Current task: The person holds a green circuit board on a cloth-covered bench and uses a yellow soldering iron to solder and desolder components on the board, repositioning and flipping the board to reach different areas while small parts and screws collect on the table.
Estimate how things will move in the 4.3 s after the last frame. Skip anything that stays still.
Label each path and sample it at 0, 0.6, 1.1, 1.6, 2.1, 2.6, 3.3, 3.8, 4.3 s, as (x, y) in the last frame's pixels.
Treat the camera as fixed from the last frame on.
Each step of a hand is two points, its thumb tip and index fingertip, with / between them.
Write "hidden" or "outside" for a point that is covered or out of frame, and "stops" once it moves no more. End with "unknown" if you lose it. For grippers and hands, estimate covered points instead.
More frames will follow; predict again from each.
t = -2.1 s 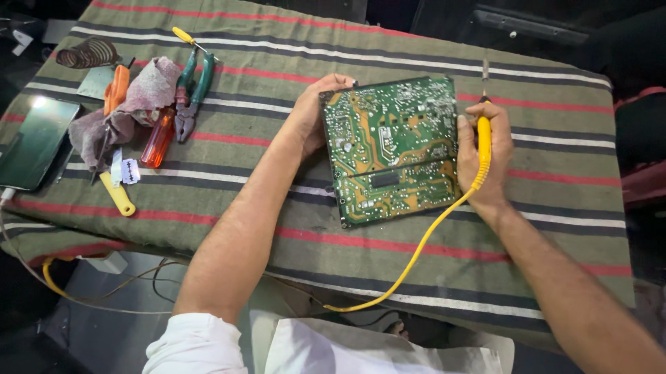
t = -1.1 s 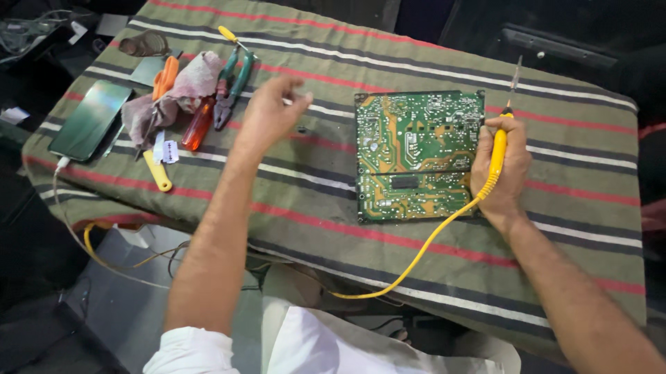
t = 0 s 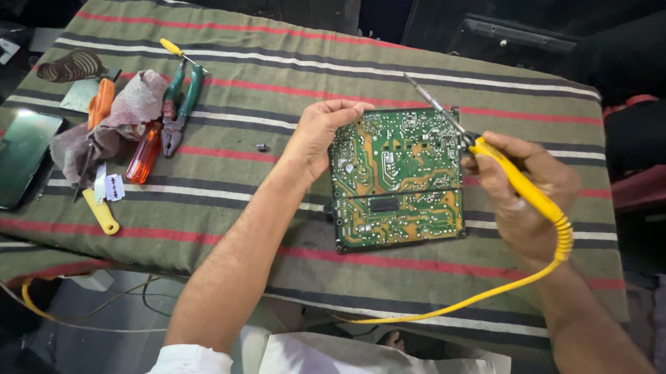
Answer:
green circuit board: (396, 179) (414, 138) (454, 194) (436, 177) (435, 173) (434, 175) (386, 113) (380, 119) (385, 121)
yellow soldering iron: (489, 154) (545, 124) (531, 124) (525, 124) (529, 127) (536, 127) (594, 104) (491, 139) (483, 133)
left hand: (359, 108)/(369, 107) (369, 112)/(377, 106) (473, 272)/(499, 252) (479, 247)/(502, 210) (461, 195)/(469, 184) (491, 195)/(475, 185) (364, 68)/(376, 75) (338, 85)/(359, 85) (341, 91)/(358, 88)
right hand: (486, 160)/(488, 140) (550, 119)/(540, 99) (587, 130)/(531, 114) (531, 116)/(514, 108) (524, 119)/(518, 106) (529, 121)/(525, 108) (636, 132)/(597, 86) (518, 132)/(490, 127) (500, 130)/(488, 125)

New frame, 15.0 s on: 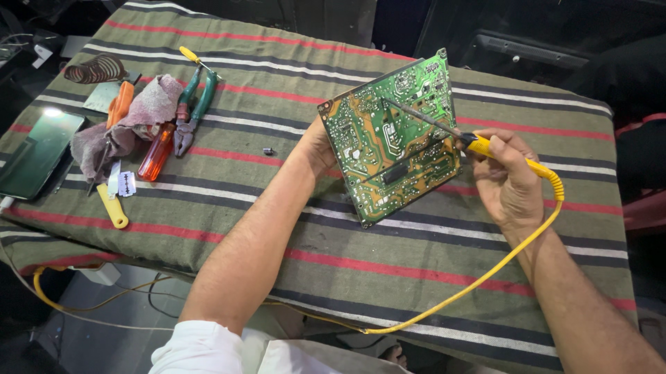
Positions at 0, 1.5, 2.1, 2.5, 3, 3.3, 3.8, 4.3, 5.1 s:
yellow soldering iron: (481, 145) (480, 143) (485, 146) (479, 157) (471, 170) stops
left hand: (361, 107)/(376, 104) (363, 109)/(380, 105) (361, 102)/(379, 107) (361, 103)/(380, 107) (365, 99)/(387, 100) (377, 94)/(407, 97) (375, 93)/(408, 96) (368, 89)/(405, 98) (370, 92)/(404, 98)
right hand: (497, 141)/(483, 135) (496, 143)/(484, 133) (490, 150)/(486, 134) (475, 167)/(477, 145) (465, 183)/(467, 156) (462, 185)/(464, 157) stops

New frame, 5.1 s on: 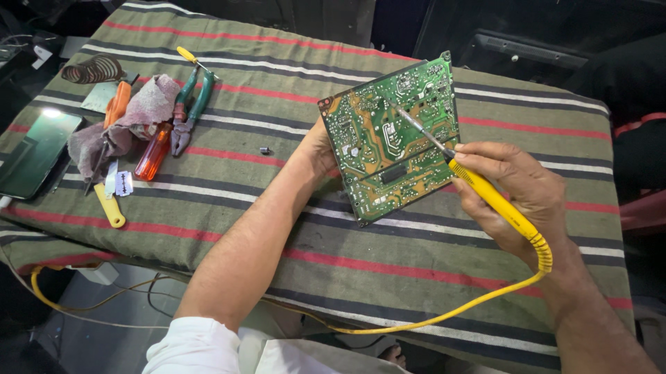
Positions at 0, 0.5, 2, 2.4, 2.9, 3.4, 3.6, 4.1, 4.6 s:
left hand: (367, 90)/(401, 96) (360, 102)/(376, 102) (360, 104)/(375, 103) (359, 104)/(374, 105) (359, 103)/(374, 105) stops

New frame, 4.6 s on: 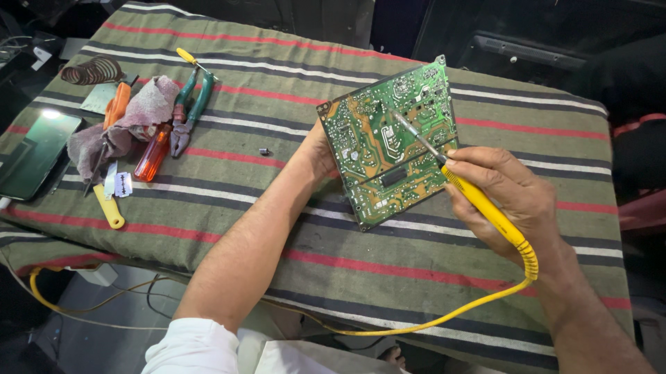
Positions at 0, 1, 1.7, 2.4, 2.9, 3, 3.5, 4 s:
green circuit board: (391, 143) (391, 143) (391, 142) (392, 143) (416, 146) (408, 145) (388, 151) (388, 154)
yellow soldering iron: (454, 177) (453, 175) (454, 174) (507, 136) (488, 129) (484, 136) (471, 139) (473, 140)
left hand: (354, 101)/(374, 109) (356, 103)/(375, 106) (359, 98)/(382, 104) (360, 89)/(386, 97) (382, 95)/(391, 101) (372, 99)/(380, 103) (270, 144)/(260, 139) (354, 98)/(365, 98)
right hand: (449, 190)/(449, 165) (448, 188)/(448, 164) (449, 187)/(449, 162) (492, 142)/(504, 121) (475, 128)/(474, 116) (468, 132)/(468, 122) (456, 137)/(454, 129) (459, 139)/(458, 131)

